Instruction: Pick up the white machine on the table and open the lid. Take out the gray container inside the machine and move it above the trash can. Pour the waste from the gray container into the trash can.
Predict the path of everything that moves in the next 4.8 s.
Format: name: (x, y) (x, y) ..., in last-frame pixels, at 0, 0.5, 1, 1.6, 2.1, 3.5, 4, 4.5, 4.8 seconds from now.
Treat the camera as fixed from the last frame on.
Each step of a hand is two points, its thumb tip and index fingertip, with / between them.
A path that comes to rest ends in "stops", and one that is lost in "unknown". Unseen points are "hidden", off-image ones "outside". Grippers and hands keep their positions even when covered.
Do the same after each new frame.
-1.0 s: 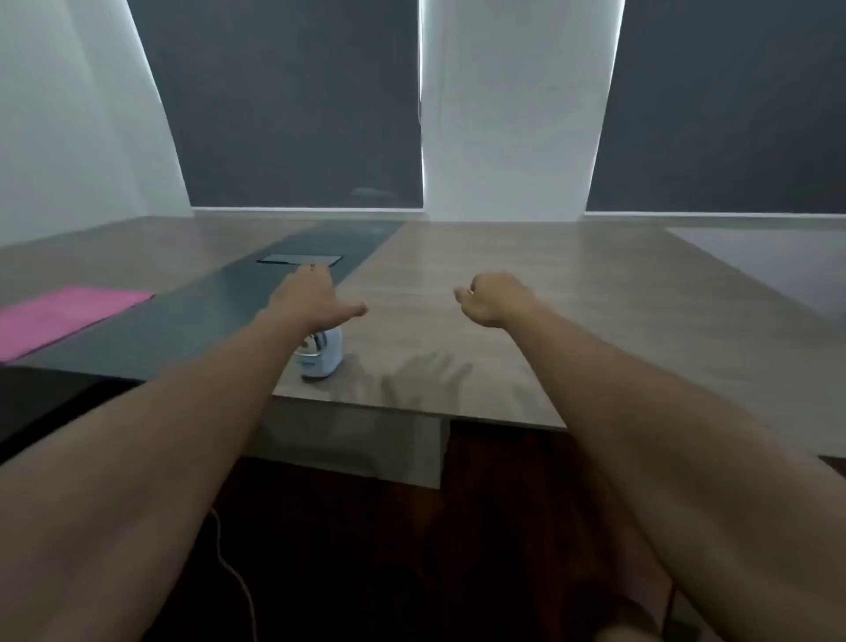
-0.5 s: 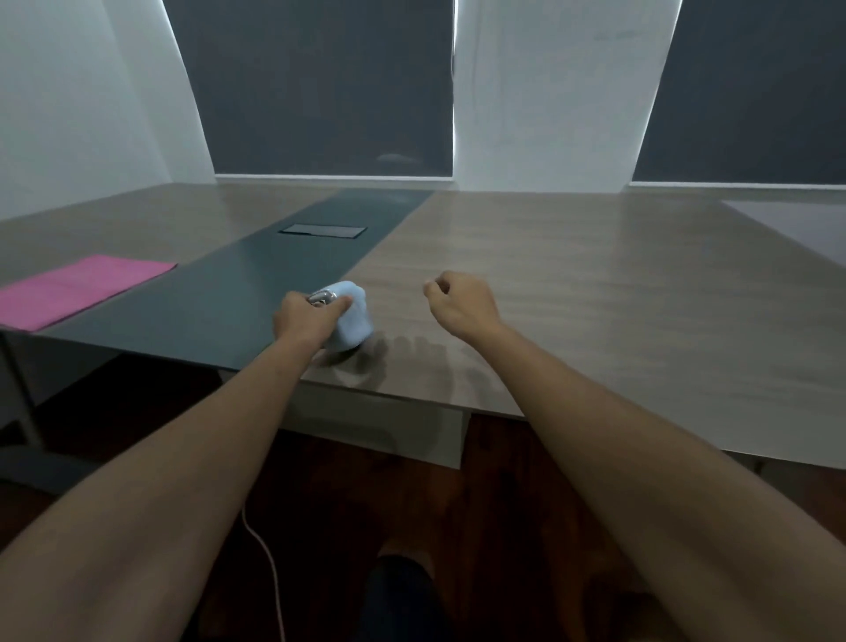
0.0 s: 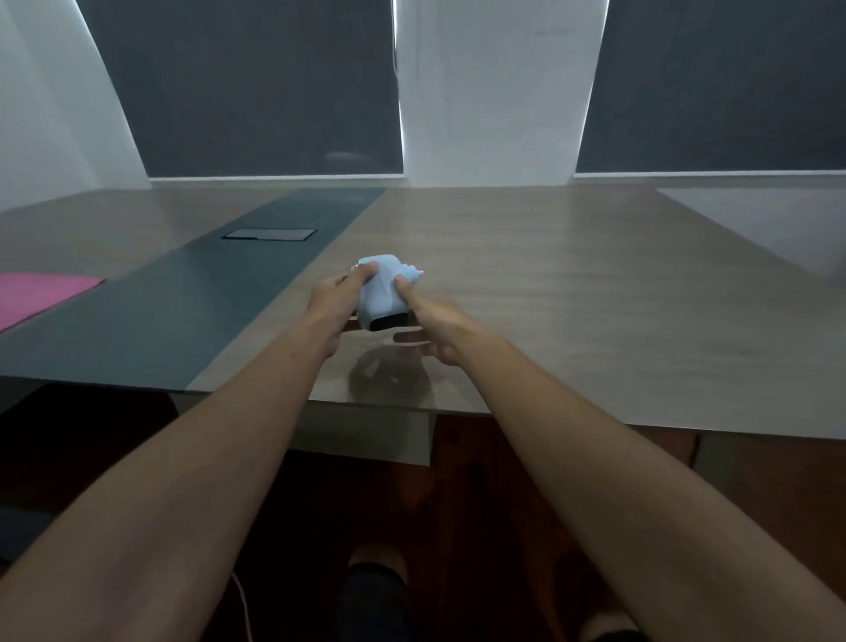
pale blue-white pencil sharpener: (383, 291) (417, 287) (418, 314) (414, 305) stops
translucent gray shavings container: hidden (460, 298) (502, 295) (633, 279) outside outside outside outside outside
left hand: (376, 265)/(373, 275) (413, 266)/(408, 270) (430, 313)/(402, 289) (551, 243)/(515, 230) outside outside outside outside (802, 600)/(760, 589)
right hand: (393, 278)/(392, 309) (471, 275)/(466, 292) (511, 280)/(521, 294) (647, 265)/(656, 271) outside outside outside outside (843, 594)/outside

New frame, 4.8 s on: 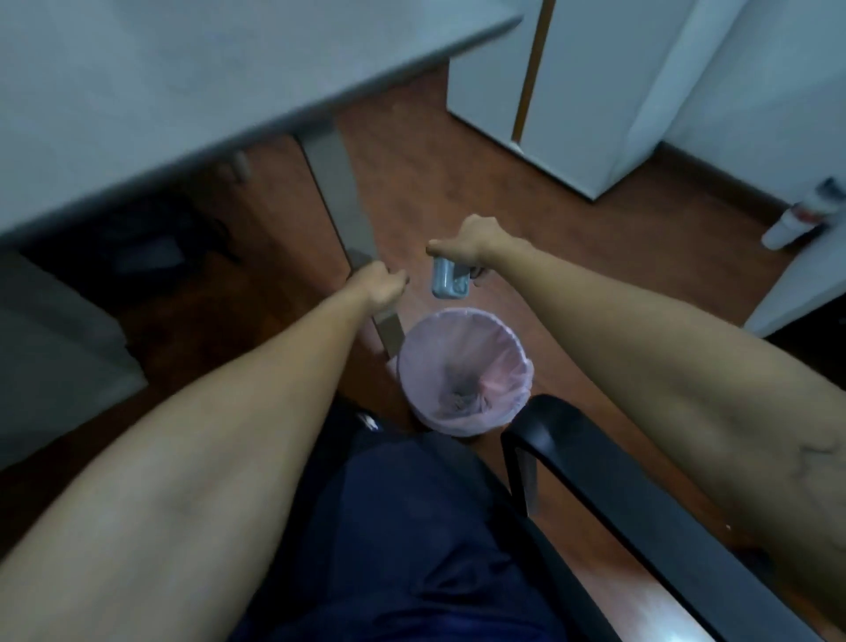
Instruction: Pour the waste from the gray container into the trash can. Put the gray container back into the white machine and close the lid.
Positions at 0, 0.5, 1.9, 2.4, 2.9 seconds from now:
translucent gray shavings container: (451, 277) (362, 90) outside outside hidden
left hand: (407, 271)/(391, 282) (266, 95)/(263, 118) outside outside outside
right hand: (422, 247)/(460, 263) (301, 36)/(368, 62) outside outside outside

